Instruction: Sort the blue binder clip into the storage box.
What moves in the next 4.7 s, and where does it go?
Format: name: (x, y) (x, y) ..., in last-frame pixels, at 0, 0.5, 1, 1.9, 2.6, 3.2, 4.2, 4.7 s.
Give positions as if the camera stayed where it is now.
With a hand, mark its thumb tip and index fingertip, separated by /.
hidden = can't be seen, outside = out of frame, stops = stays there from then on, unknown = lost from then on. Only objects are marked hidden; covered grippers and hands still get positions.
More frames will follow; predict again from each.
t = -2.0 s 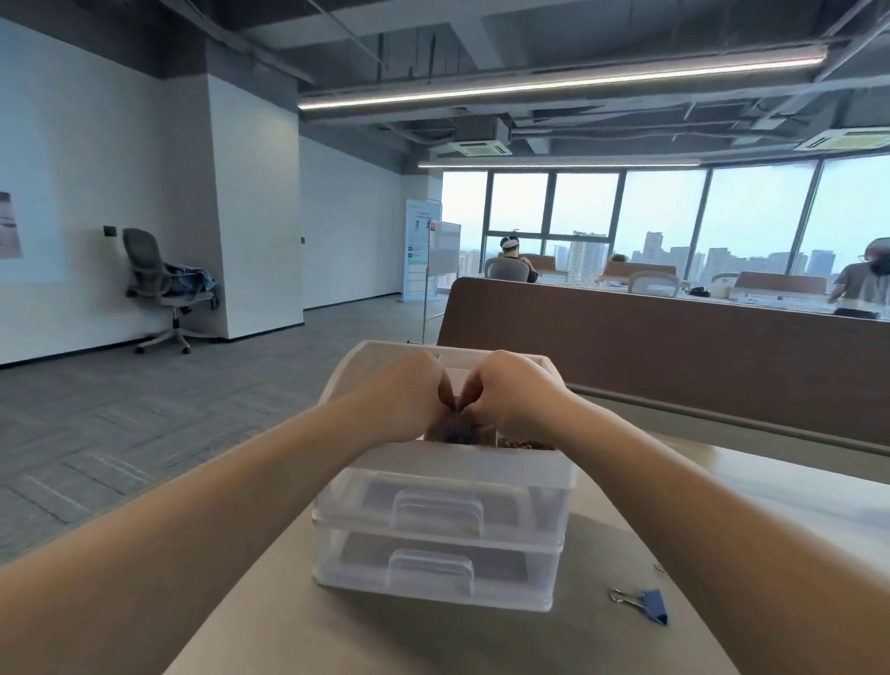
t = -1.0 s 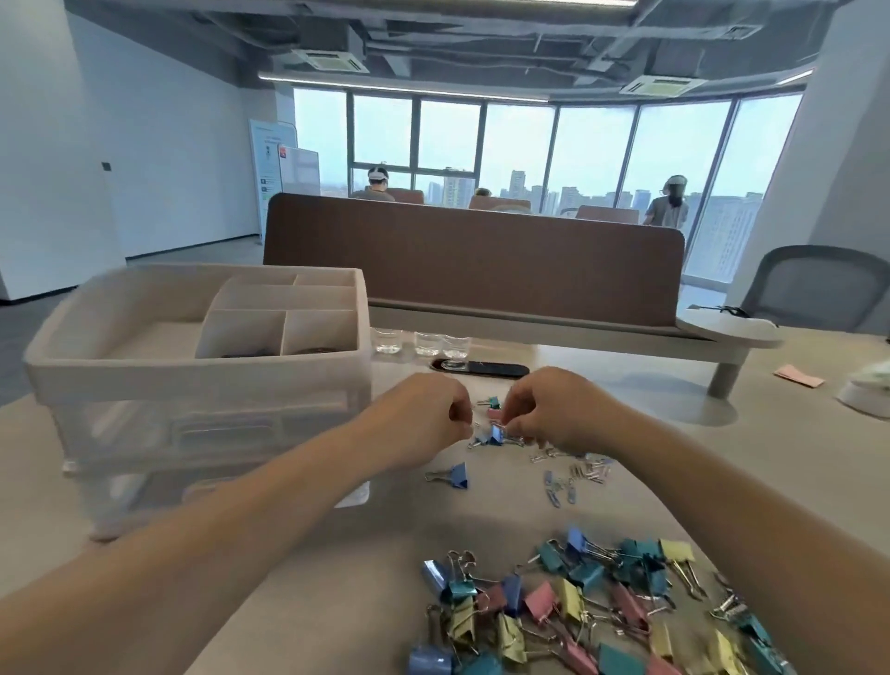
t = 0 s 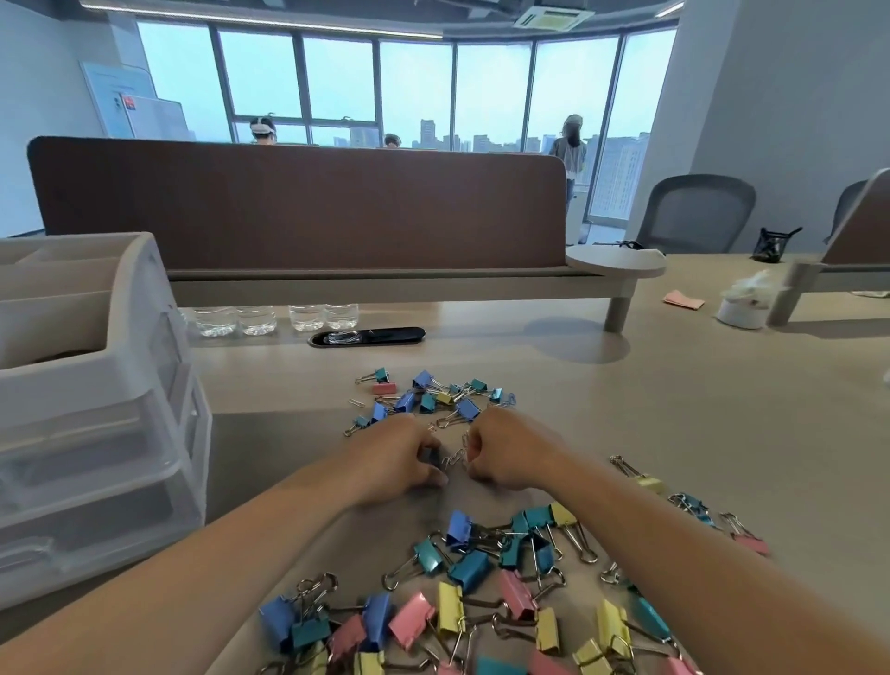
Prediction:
bunch of blue paper clips: (435, 457) (442, 480) (439, 478) (434, 486) (436, 487) (435, 485) (435, 488) (449, 469)
left hand: (448, 477)/(443, 463) (430, 465)/(439, 462) (426, 468)/(428, 470) (411, 472)/(424, 479) (427, 480)/(436, 474) (426, 473)/(435, 474) (419, 476)/(434, 476) (437, 460)/(446, 466)
right hand: (473, 461)/(484, 468) (481, 467)/(488, 469) (457, 478)/(463, 480) (452, 478)/(447, 482) (442, 477)/(443, 476) (444, 482)/(445, 485) (452, 478)/(456, 490) (456, 470)/(457, 468)

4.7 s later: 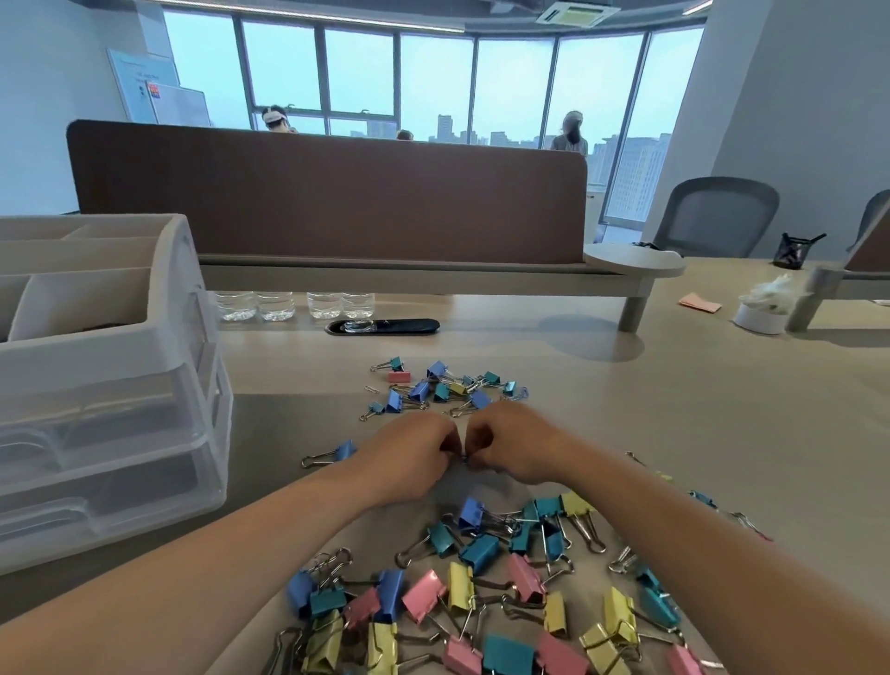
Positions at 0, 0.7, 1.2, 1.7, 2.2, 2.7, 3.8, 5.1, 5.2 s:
bunch of blue paper clips: (462, 457) (497, 420) (517, 399) (517, 403) (518, 405) (531, 412) (527, 420) (526, 425) (527, 429)
left hand: (450, 447)/(458, 454) (507, 399)/(507, 402) (511, 404)/(504, 405) (502, 395)/(498, 397) (498, 389)/(501, 390) (506, 402)/(521, 404) (512, 406)/(523, 407) (495, 400)/(495, 409) (498, 399)/(489, 409)
right hand: (468, 458)/(469, 457) (543, 403)/(547, 401) (528, 400)/(525, 397) (527, 404)/(527, 401) (527, 408)/(528, 405) (550, 402)/(549, 411) (545, 411)/(539, 406) (535, 422)/(535, 416) (537, 421)/(540, 421)

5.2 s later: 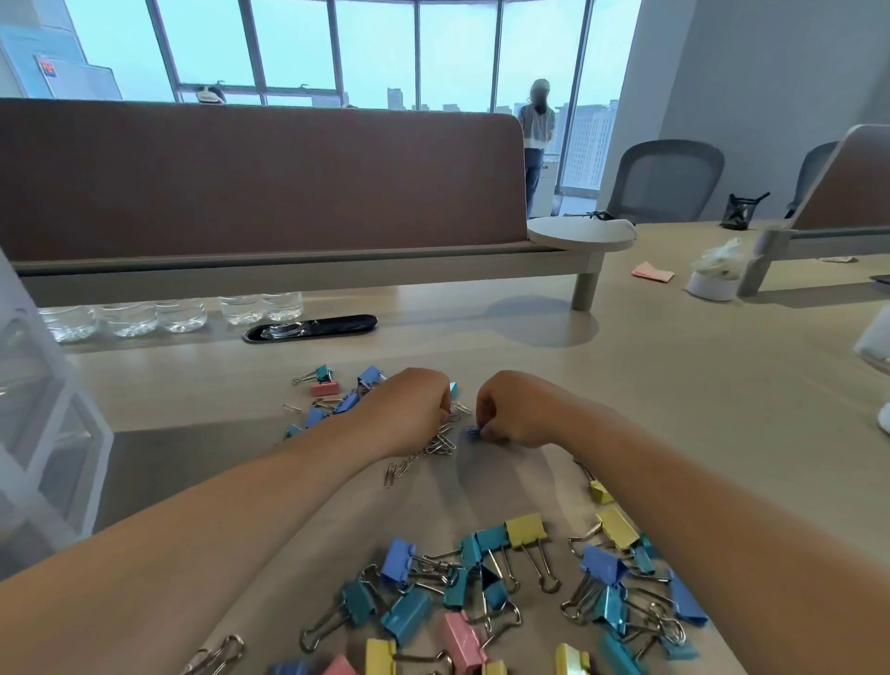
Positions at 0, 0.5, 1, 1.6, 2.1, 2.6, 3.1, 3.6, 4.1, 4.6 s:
blue binder clip: hidden hidden hidden (237, 507) (237, 507) (237, 507) (237, 507) (237, 507) (237, 507) (246, 484)
bunch of blue paper clips: (474, 434) (477, 438) (478, 439) (283, 395) outside outside stops
left hand: (436, 407)/(427, 419) (442, 412)/(443, 416) (434, 423)/(432, 430) (221, 393)/(220, 404) outside outside outside outside/(29, 410) (223, 472)/(241, 439) (264, 496)/(244, 483)
right hand: (483, 427)/(487, 426) (479, 430)/(490, 427) (488, 446)/(498, 453) (277, 398)/(277, 409) outside outside outside (72, 364)/(58, 378) (319, 425)/(320, 427) (311, 430)/(310, 413)

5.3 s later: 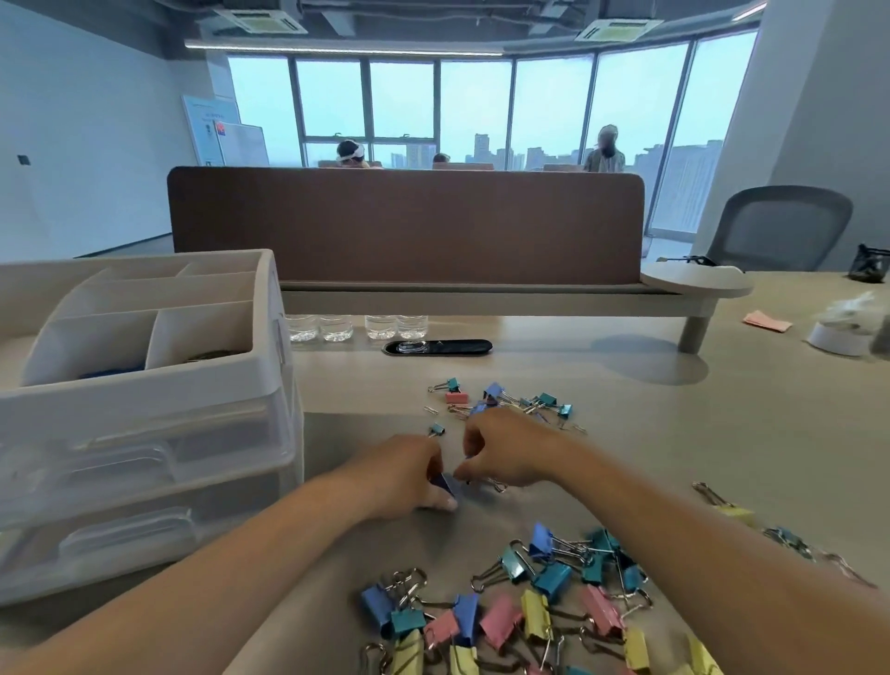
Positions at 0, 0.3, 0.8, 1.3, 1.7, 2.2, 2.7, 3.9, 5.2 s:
blue binder clip: (442, 486) (451, 527) (455, 544) stops
blue binder clip: hidden (475, 510) (483, 537) stops
blue binder clip: hidden hidden hidden (480, 411) (474, 417) (465, 404) (439, 470) (446, 521) (446, 521)
blue binder clip: hidden (494, 394) (494, 394) (496, 389) (499, 391) (490, 425) (477, 474) (484, 500) (484, 500)
teal binder clip: hidden (500, 416) (500, 416) (500, 416) (500, 416) (500, 416) hidden (503, 440) hidden
left hand: (456, 500)/(438, 476) (454, 491)/(449, 500) (462, 427)/(462, 421) (478, 424)/(478, 403) (477, 423)/(475, 409) (480, 409)/(464, 402) (459, 488)/(443, 473) (510, 425)/(501, 399) (507, 483)/(510, 463)
right hand: (450, 472)/(467, 455) (480, 482)/(471, 490) (506, 431)/(498, 441) (524, 398)/(487, 375) (491, 402)/(489, 398) (489, 373)/(494, 364) (468, 478)/(467, 457) (539, 422)/(531, 410) (549, 501)/(551, 485)

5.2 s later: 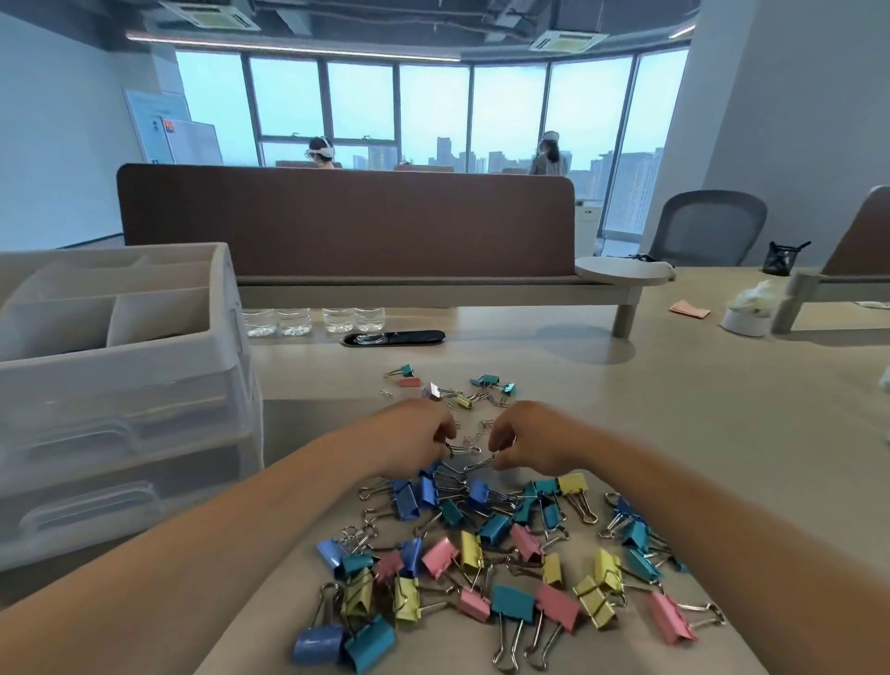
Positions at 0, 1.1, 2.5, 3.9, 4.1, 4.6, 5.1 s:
left hand: (449, 447)/(454, 431) (460, 442)/(462, 446) (452, 389)/(453, 382) (477, 376)/(476, 373) (468, 371)/(476, 366) (453, 365)/(451, 373) (457, 370)/(455, 374)
right hand: (487, 460)/(490, 448) (496, 436)/(485, 445) (494, 387)/(482, 390) (512, 384)/(507, 378) (517, 374)/(514, 372) (496, 381)/(482, 379) (496, 374)/(502, 375)

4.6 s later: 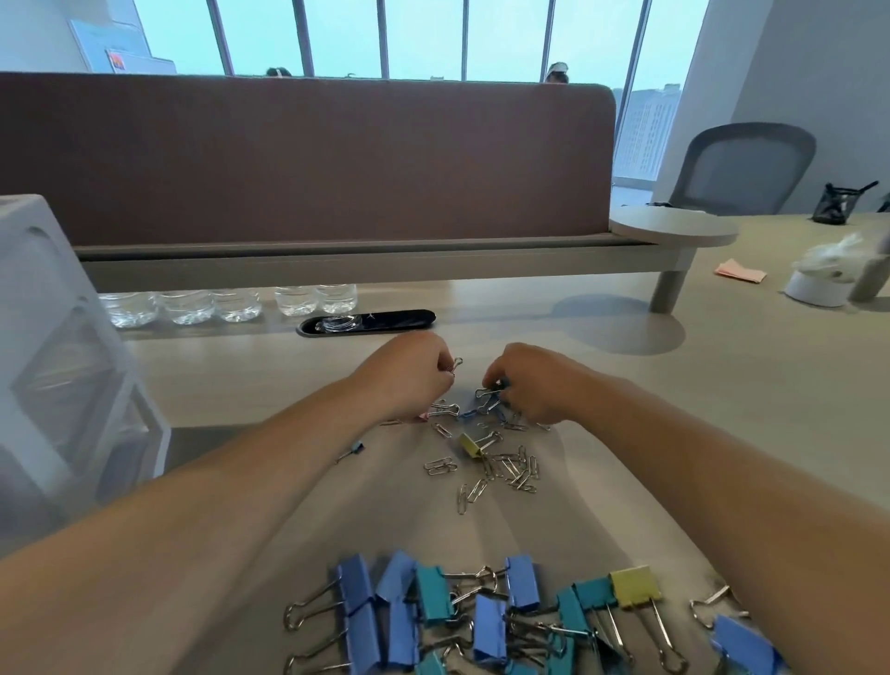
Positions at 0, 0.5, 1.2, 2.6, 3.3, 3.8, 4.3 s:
small teal binder clips: (498, 387) (503, 378) (558, 527) (599, 542) hidden hidden hidden
left hand: (444, 371)/(442, 380) (449, 384)/(447, 386) (522, 524)/(525, 519) (469, 434)/(452, 424) (316, 419)/(340, 406) (349, 435)/(338, 437) (350, 432)/(349, 419)
right hand: (505, 388)/(485, 383) (507, 383)/(514, 382) (566, 539)/(569, 518) (506, 405)/(491, 414) (411, 409)/(418, 404) (386, 375)/(399, 381) (409, 362)/(405, 378)

